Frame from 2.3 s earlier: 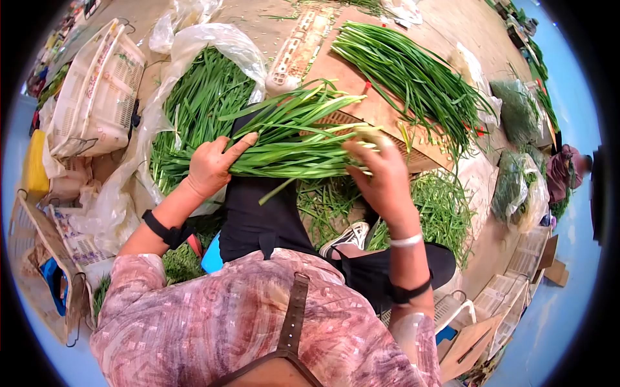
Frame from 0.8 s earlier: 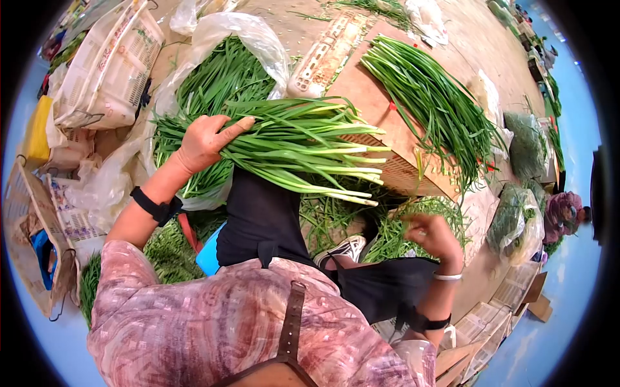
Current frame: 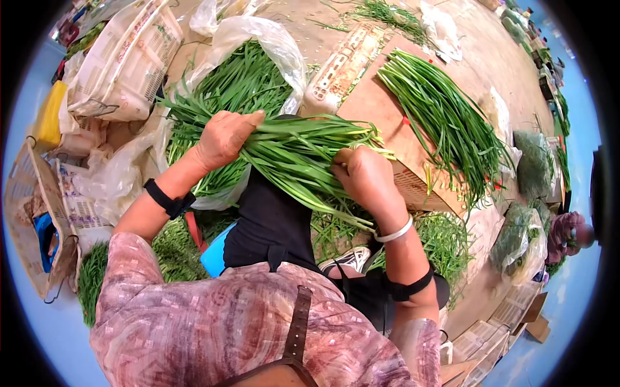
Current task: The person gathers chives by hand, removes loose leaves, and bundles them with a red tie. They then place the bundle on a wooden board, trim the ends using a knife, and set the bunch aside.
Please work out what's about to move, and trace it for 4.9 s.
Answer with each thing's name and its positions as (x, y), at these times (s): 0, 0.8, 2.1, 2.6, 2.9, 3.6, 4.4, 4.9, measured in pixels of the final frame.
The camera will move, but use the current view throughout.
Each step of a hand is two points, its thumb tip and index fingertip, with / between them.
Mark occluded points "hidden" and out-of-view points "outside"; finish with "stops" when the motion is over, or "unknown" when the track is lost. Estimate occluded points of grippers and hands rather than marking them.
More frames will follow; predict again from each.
handful of green chives: (281, 150) (290, 160) (288, 161) (289, 165) (292, 166) (289, 165) (286, 164) (277, 159)
left hand: (248, 131)/(263, 109) (241, 133)/(260, 121) (243, 140)/(268, 129) (248, 137)/(268, 127) (246, 141)/(269, 126) (247, 137)/(270, 129) (248, 136)/(257, 106) (241, 135)/(251, 105)
right hand: (334, 175)/(339, 170) (404, 169)/(408, 160) (376, 161)/(378, 154) (377, 153)/(387, 140) (378, 145)/(388, 139) (394, 142)/(401, 125) (404, 148)/(412, 134) (452, 238)/(456, 228)

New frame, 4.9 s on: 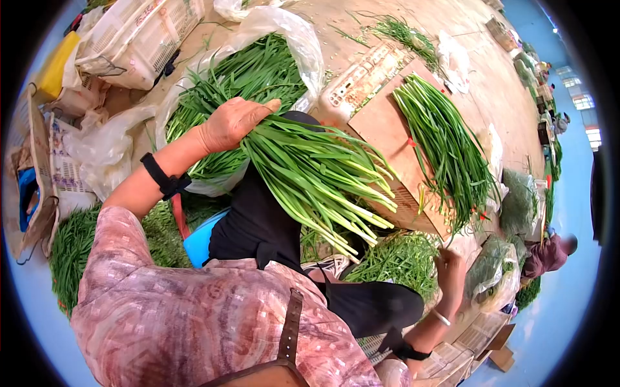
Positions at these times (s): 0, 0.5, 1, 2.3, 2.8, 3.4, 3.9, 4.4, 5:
handful of green chives: (291, 155) (294, 160) (294, 163) (283, 160) (281, 162) (268, 149) (311, 155) (397, 222) (374, 244)
left hand: (258, 124)/(278, 96) (253, 124)/(277, 108) (255, 122)/(280, 109) (246, 121)/(269, 106) (244, 122)/(266, 108) (250, 107)/(271, 97) (284, 120)/(312, 112) (360, 219)/(407, 160) (374, 248)/(381, 252)
right hand: (437, 258)/(441, 249) (397, 141)/(395, 138) (486, 239)/(482, 237) (450, 263)/(454, 251) (335, 164)/(350, 130) (300, 226)/(345, 172) (376, 221)/(390, 201) (444, 292)/(449, 289) (435, 277)/(439, 266)

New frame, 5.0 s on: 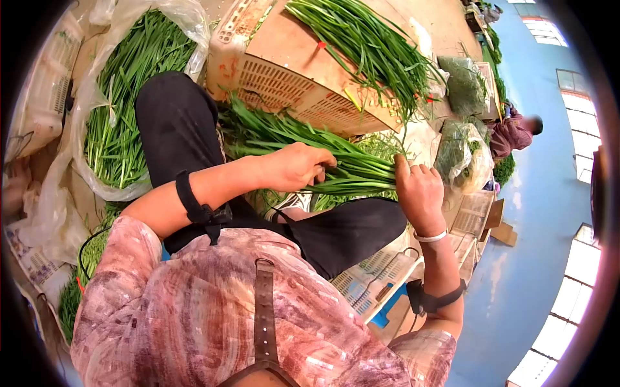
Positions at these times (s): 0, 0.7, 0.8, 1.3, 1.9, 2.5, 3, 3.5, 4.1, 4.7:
handful of green chives: (320, 160) (322, 166) (339, 173) (332, 162) (301, 122) (183, 103) (156, 101) (156, 36) (353, 36) (333, 58)
left hand: (321, 163)/(331, 164) (256, 142)/(258, 139) (251, 141)/(251, 138) (355, 122)/(358, 51) (334, 94)/(334, 82) (112, 80)/(119, 50) (103, 83)/(118, 53) unknown
right hand: (403, 171)/(401, 157) (408, 173)/(406, 159) (423, 177)/(420, 162) (404, 150)/(406, 154) (328, 36)/(308, 10) (319, 72)/(314, 59) (255, 60)/(258, 40) (273, 63)/(202, 20) (338, 33)/(339, 30) (349, 76)/(341, 83)

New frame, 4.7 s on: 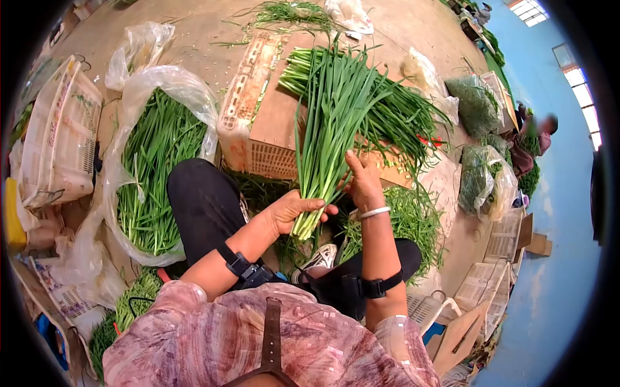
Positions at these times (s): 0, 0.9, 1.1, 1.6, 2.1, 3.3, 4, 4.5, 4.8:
handful of green chives: (327, 135) (330, 140) (332, 140) (339, 134) (339, 133) (333, 138) (237, 240) (227, 247) (229, 247)
left hand: (320, 200)/(332, 193) (316, 193)/(339, 194) (317, 193)/(335, 195) (321, 195)/(341, 196) (319, 182)/(343, 188) (327, 198)/(327, 197) (203, 302)/(205, 301) (186, 304)/(191, 298) (185, 307)/(196, 298)
right hand: (345, 150)/(342, 155) (336, 195)/(341, 186) (335, 191)/(339, 190) (335, 181)/(345, 182) (341, 183)/(349, 181) (386, 223)/(391, 211) (208, 315)/(168, 264) (303, 230)/(295, 199) (362, 237)/(349, 226)

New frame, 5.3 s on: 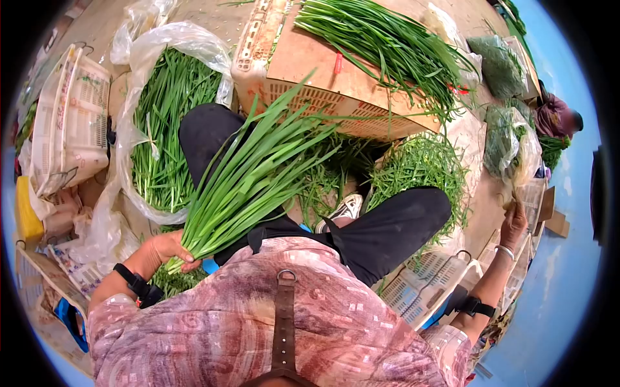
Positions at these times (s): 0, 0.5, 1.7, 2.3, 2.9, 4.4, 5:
handful of green chives: (247, 179) (228, 183) (294, 148) (406, 20) (387, 28) (382, 33) (378, 28)
left hand: (191, 259)/(208, 254) (170, 266)/(186, 257) (194, 222)/(212, 217) outside (371, 2)/outside (339, 36)/outside (335, 38)/(343, 11)
right hand: (511, 201)/(513, 189) (436, 143)/(441, 124) (232, 169)/(234, 161) outside (359, 9)/(361, 9) (352, 32)/(352, 10) outside/(350, 0)

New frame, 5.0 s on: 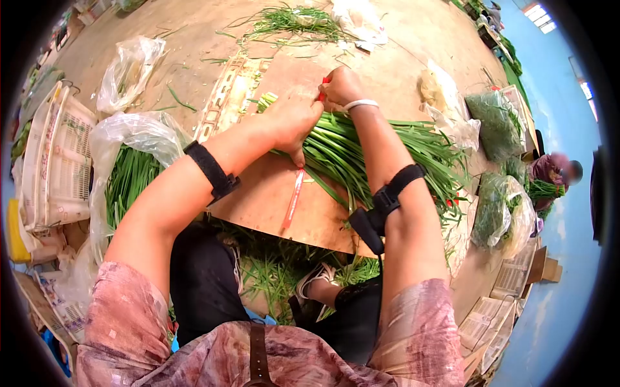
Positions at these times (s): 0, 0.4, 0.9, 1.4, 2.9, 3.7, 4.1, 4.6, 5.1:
handful of green chives: (358, 126) (360, 129) (362, 133) (366, 134) (367, 142) stops
large bunch of green chives: (354, 150) (354, 162) (359, 163) (373, 164) (365, 176) stops
red tie: (299, 179) (300, 180) (301, 181) (323, 145) (312, 159) (307, 165) (306, 157) (310, 155) (304, 144)
left hand: (297, 156)/(312, 112) (304, 151)/(318, 104) (304, 157)/(324, 117) (297, 165)/(322, 114) (318, 124)/(310, 129) (312, 118)/(308, 121) (306, 121)/(301, 126) (300, 141)/(300, 139) (302, 176)/(307, 165)
right hand: (317, 84)/(329, 83) (321, 115)/(319, 113) (299, 217)/(291, 201) (328, 132)/(327, 132) (318, 138)/(329, 136) (307, 145)/(316, 146) (311, 155)/(316, 155) (326, 138)/(330, 140) (298, 135)/(301, 125)

